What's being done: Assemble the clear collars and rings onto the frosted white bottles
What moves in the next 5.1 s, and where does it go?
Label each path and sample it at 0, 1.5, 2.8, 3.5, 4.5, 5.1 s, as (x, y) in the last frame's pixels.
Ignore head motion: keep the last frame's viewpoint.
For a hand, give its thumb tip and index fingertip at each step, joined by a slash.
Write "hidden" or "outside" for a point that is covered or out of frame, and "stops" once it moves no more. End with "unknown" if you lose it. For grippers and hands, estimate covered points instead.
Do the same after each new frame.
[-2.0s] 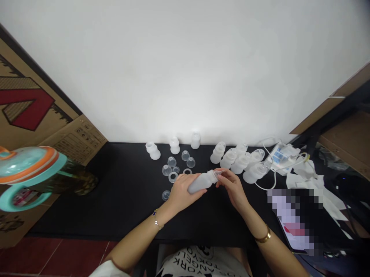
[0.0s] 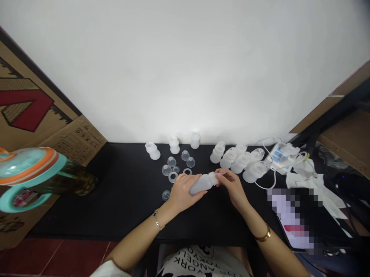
left hand: (205, 190)/(203, 176) (205, 190)/(202, 176) (205, 191)/(203, 177) (206, 192)/(204, 177) (206, 192)/(204, 177) (206, 193)/(209, 190)
right hand: (216, 174)/(217, 177) (217, 174)/(215, 174) (217, 175)/(216, 176) (220, 175)/(214, 169) (217, 176)/(214, 174) (219, 181)/(213, 175)

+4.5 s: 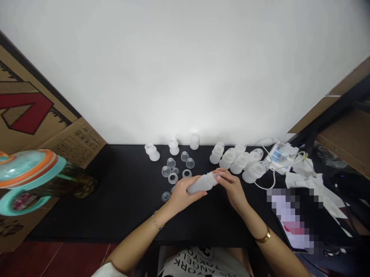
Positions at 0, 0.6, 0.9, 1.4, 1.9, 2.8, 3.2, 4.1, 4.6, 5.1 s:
frosted white bottle with collar and spout: (202, 184) (203, 191) (204, 192) (203, 187) (204, 190) (207, 193) (206, 192) (206, 191) stops
left hand: (205, 193)/(204, 178) (206, 194)/(208, 191) (206, 198)/(210, 191) (208, 195)/(208, 181) (207, 194)/(209, 187) (209, 200)/(212, 193) (209, 198)/(212, 190) (211, 201)/(211, 188) (211, 202)/(210, 184) (209, 200)/(207, 182)
right hand: (216, 177)/(213, 174) (218, 182)/(212, 175) (219, 184)/(213, 178) (215, 177)/(212, 175) (218, 178)/(212, 175) (218, 182)/(215, 182) (217, 179)/(213, 179) (217, 177)/(227, 190) (217, 177)/(229, 189) (214, 177)/(224, 188)

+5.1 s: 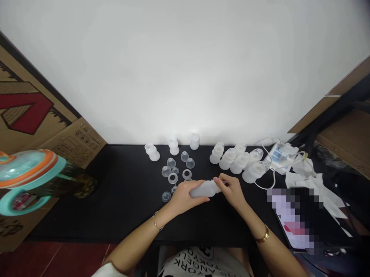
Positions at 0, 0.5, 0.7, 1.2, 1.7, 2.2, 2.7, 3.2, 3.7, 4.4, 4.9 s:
frosted white bottle with collar and spout: (205, 189) (205, 191) (205, 190) (205, 189) (205, 188) (200, 181) (200, 180) (204, 181) (208, 179) (208, 176) (210, 179)
clear dome cap: (166, 172) (166, 172) (166, 172) (166, 172) (166, 172) (166, 172) (166, 172) (166, 172) (168, 171) (176, 164) (179, 166)
left hand: (209, 200)/(207, 182) (210, 201)/(209, 185) (211, 201)/(209, 184) (209, 199)/(207, 182) (208, 196)/(206, 180) (201, 184)/(201, 182) (203, 185)/(201, 177) (202, 188)/(203, 172) (174, 169)/(171, 163) (175, 164)/(172, 159) (176, 164)/(176, 159)
right hand: (214, 177)/(224, 188) (212, 182)/(223, 191) (212, 180)/(224, 190) (212, 178)/(223, 189) (212, 177)/(220, 189) (206, 186)/(204, 176) (202, 191)/(202, 186) (203, 191)/(206, 186) (209, 183)/(204, 178) (209, 182)/(208, 174) (211, 183)/(214, 175)

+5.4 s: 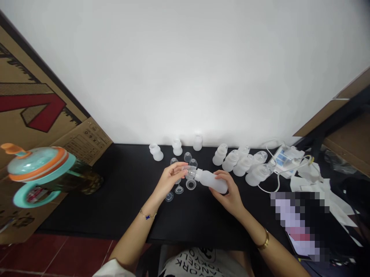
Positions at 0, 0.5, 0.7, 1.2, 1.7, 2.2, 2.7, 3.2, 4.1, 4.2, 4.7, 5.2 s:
frosted white bottle with collar and spout: (212, 181) (213, 182) (215, 183) (217, 184) (217, 184) (217, 184) (212, 183) (204, 182) (207, 182) (208, 182) (221, 173) (229, 173)
clear dome cap: (190, 172) (191, 176) (192, 178) (193, 181) (194, 182) (193, 182) (194, 177) (190, 171) (202, 186) (202, 183) (224, 168) (233, 168)
left hand: (188, 170)/(189, 165) (192, 177)/(191, 169) (194, 179)/(192, 173) (198, 184)/(191, 179) (198, 186)/(192, 180) (197, 185)/(192, 179) (193, 175)/(192, 170) (186, 168)/(188, 162) (198, 190)/(201, 178) (198, 190)/(203, 177) (192, 177)/(195, 170) (195, 179)/(197, 175)
right hand: (213, 187)/(215, 179) (212, 187)/(214, 176) (212, 187)/(215, 176) (213, 188)/(218, 179) (214, 189)/(219, 180) (212, 190)/(218, 180) (209, 189)/(214, 176) (206, 193)/(208, 177) (210, 186)/(208, 175) (210, 187)/(208, 174) (216, 180)/(222, 176) (224, 180)/(229, 179)

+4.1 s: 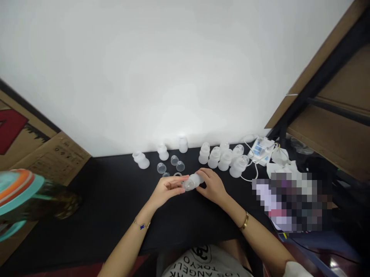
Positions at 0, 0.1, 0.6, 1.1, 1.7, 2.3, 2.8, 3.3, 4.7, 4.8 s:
frosted white bottle with collar and spout: (194, 181) (195, 181) (207, 170) (214, 169) (220, 166) (218, 168) stops
clear dome cap: (188, 185) (190, 183) (208, 165) (217, 164) (223, 161) (220, 164) stops
clear collar ring: hidden hidden (178, 177) (178, 177) (178, 177) (178, 177) (178, 177) (178, 177) (185, 175) (186, 174)
clear collar ring: (180, 186) (180, 186) (180, 186) (180, 186) (180, 186) (180, 186) (180, 186) (180, 186) (188, 184) (188, 183)
left hand: (185, 189)/(188, 178) (185, 189)/(188, 176) (178, 178)/(181, 171) (181, 179)/(184, 176) (185, 183)/(185, 179) (190, 188)/(192, 190) (167, 168)/(168, 168) (162, 166)/(160, 160) stops
right hand: (198, 185)/(195, 174) (198, 185)/(195, 174) (203, 178)/(208, 173) (210, 176)/(215, 175) (216, 173)/(222, 173) (209, 181)/(219, 192) (200, 181)/(210, 189) (195, 182)/(200, 188) (187, 187)/(182, 182) (187, 187)/(183, 181)

